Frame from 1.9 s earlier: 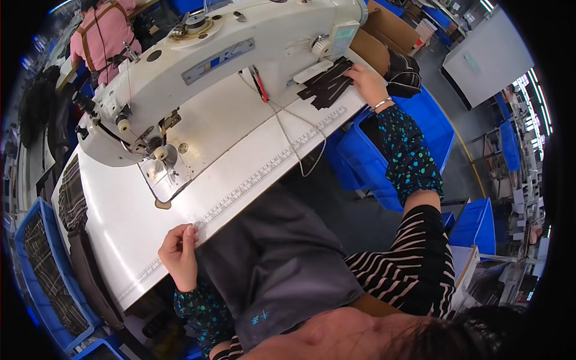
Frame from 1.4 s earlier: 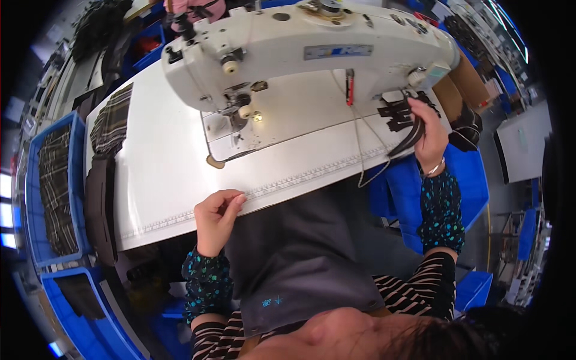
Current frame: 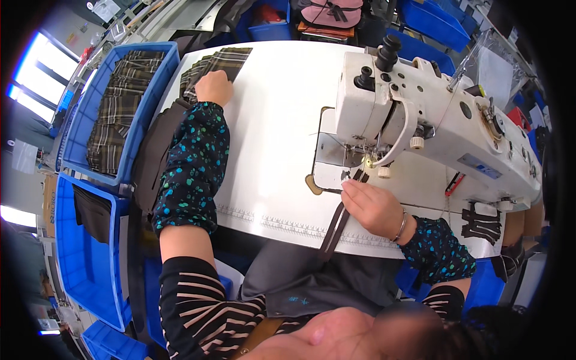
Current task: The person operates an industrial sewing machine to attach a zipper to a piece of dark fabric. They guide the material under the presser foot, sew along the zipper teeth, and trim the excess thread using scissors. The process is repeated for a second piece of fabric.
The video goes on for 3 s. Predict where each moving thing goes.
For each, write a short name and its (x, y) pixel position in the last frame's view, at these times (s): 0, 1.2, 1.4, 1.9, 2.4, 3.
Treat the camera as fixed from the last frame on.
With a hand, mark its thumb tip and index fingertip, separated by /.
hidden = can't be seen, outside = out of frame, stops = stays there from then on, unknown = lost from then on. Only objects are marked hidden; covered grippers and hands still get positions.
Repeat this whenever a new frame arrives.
dark brown zipper: (340, 216) (354, 226) (357, 226) (363, 221) (362, 220) (364, 215)
plaid fabric piece: (214, 68) (327, 212) (328, 210) (335, 210) (340, 212) (346, 208)
left hand: (223, 82)/(221, 84) (305, 182)/(314, 174) (311, 187)/(315, 182) (316, 192)/(339, 164) (325, 194)/(341, 169) (332, 191)/(340, 162)
right hand: (352, 206)/(346, 195) (356, 199)/(348, 186) (351, 198)/(345, 181) (355, 189)/(345, 175) (359, 183)/(354, 173) (361, 175)/(353, 165)

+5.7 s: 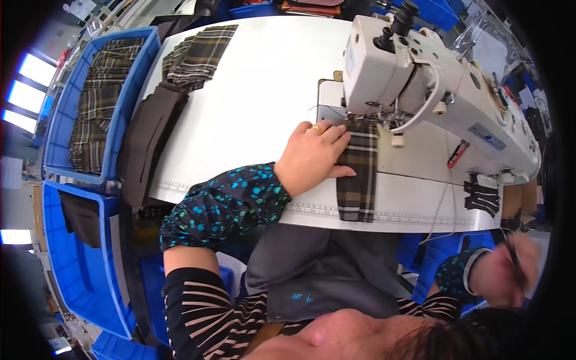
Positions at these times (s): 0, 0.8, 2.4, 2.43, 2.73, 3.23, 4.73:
dark brown zipper: (516, 263) (345, 179) (346, 185) (346, 185) (346, 184) (346, 184) (349, 168)
plaid fabric piece: (358, 171) (357, 191) (360, 199) (360, 199) (361, 199) (361, 198) (365, 165)
left hand: (347, 171)/(344, 135) (329, 178)/(336, 136) (330, 189)/(335, 146) (329, 189)/(335, 146) (327, 190)/(337, 146) (331, 188)/(336, 141) (339, 205)/(345, 190)
right hand: (486, 256)/(480, 236) (348, 166)/(342, 149) (357, 173)/(343, 146) (357, 173)/(343, 147) (355, 170)/(345, 148) (355, 172)/(344, 147) (350, 224)/(353, 213)

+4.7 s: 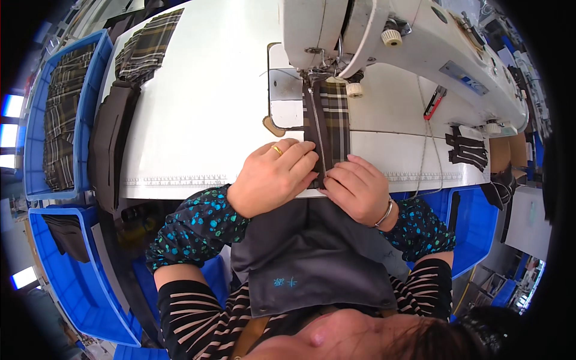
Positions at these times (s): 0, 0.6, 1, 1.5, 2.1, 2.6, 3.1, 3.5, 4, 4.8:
dark brown zipper: (318, 130) (311, 127) (313, 128) (312, 134) (308, 135) (307, 135) (306, 139) (306, 139) (304, 165) (311, 158)
plaid fabric piece: (335, 126) (334, 127) (335, 127) (335, 131) (331, 127) (328, 148) (327, 157) (330, 158) (329, 176) (337, 176)
dark fabric panel with slit: hidden hidden hidden hidden hidden hidden (112, 126) (185, 137) (279, 167) (285, 169)
left hand: (311, 172)/(315, 155) (303, 180)/(310, 167) (310, 190)/(319, 176) (301, 205)/(316, 191) (299, 200)/(307, 193) (298, 204)/(304, 190) (112, 151)/(110, 149) (195, 154)/(191, 150) (294, 130)/(305, 101) (290, 121)/(303, 94)
right hand: (326, 191)/(328, 180) (319, 197)/(322, 181) (316, 197)/(318, 187) (318, 207)/(321, 198) (312, 160)/(312, 129) (314, 154)/(307, 110) (315, 156)/(309, 111) (311, 156)/(305, 111) (309, 151)/(315, 121) (312, 153)/(318, 126)

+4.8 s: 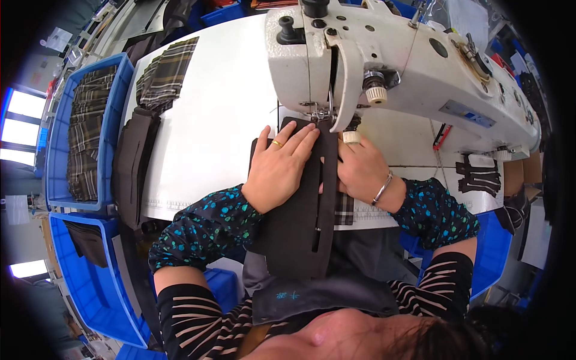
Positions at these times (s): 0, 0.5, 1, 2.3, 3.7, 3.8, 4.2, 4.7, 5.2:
dark brown zipper: (320, 189) (319, 170) (319, 174) (320, 174) (320, 168) stops
plaid fabric piece: (345, 207) (343, 207) (342, 206) (342, 206) (346, 193) (347, 193) (348, 193) (347, 195) (344, 167)
dark fabric panel with slit: (295, 200) (291, 178) (291, 174) stops
left hand: (301, 154)/(313, 128) (298, 128)/(301, 110) (305, 168)/(311, 140) (304, 164)/(313, 139) (311, 160)/(313, 133) (311, 158)/(314, 132) (312, 156)/(314, 129) (314, 164)/(313, 130) (314, 168)/(314, 130)
right hand: (322, 185)/(328, 158) (320, 187)/(320, 154) (326, 184)/(322, 157) (328, 185)/(321, 156) (326, 167)/(325, 133) (326, 166)/(324, 130) (326, 164)/(325, 134) (326, 174)/(323, 135) (352, 181)/(353, 145)

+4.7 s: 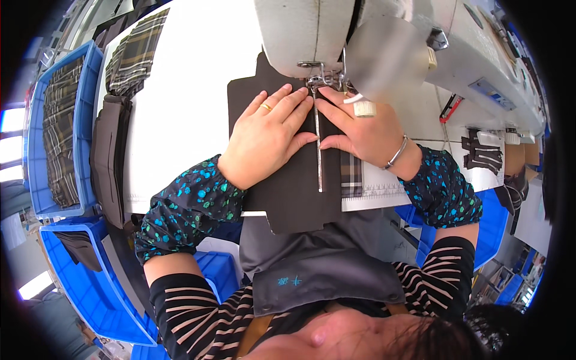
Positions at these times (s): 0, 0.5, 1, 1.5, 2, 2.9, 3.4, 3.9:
dark brown zipper: (318, 139) (318, 137) (326, 138) (331, 139) (333, 142) (333, 141) (327, 135) (321, 134)
plaid fabric piece: (351, 173) (348, 141) (348, 141) (348, 141) (348, 141) (348, 141) (349, 157) (351, 167)
dark fabric panel with slit: (288, 146) (286, 145) (294, 144) (300, 143) (302, 143) (301, 142) (291, 143) (287, 140)
left hand: (310, 136)/(308, 98) (311, 141)/(309, 98) (321, 139)/(315, 97) (326, 140)/(319, 97) (327, 138)/(319, 95) (329, 138)/(322, 94) (320, 138)/(316, 95) (313, 140)/(310, 95)
right hand: (324, 147)/(319, 104) (354, 154)/(355, 115) unknown

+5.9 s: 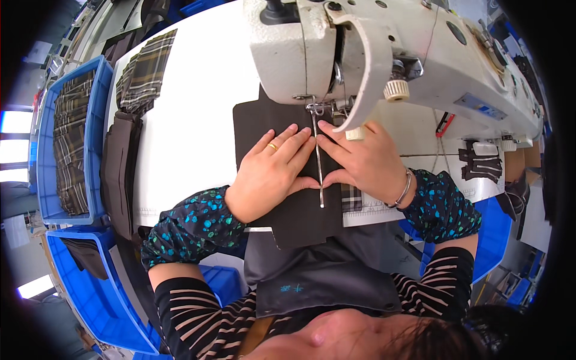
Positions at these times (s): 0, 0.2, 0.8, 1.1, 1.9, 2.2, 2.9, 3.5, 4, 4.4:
dark brown zipper: (319, 158) (318, 156) (317, 154) (315, 151) (312, 131) stops
plaid fabric piece: (352, 196) (351, 193) (350, 188) (350, 199) hidden hidden hidden hidden hidden (335, 140)
dark fabric panel with slit: (290, 162) (289, 161) (288, 157) (286, 156) (288, 133) (286, 132) (285, 127) (286, 127) (281, 123) (283, 118)
left hand: (310, 185)/(312, 137) (310, 182)/(311, 134) (310, 178)/(310, 132) (309, 196)/(309, 147) (307, 162)/(303, 117) (307, 164)/(303, 120) (304, 180)/(307, 135) (311, 184)/(308, 133) (300, 194)/(313, 154) (288, 159)/(302, 128)
right hand: (329, 184)/(321, 139) (328, 180)/(320, 136) (326, 174)/(328, 132) (329, 197)/(322, 147) (323, 168)/(329, 134) (324, 168)/(327, 136) (324, 172)/(319, 144) (324, 173)/(320, 143) (334, 160)/(344, 148) (329, 172)/(335, 166)

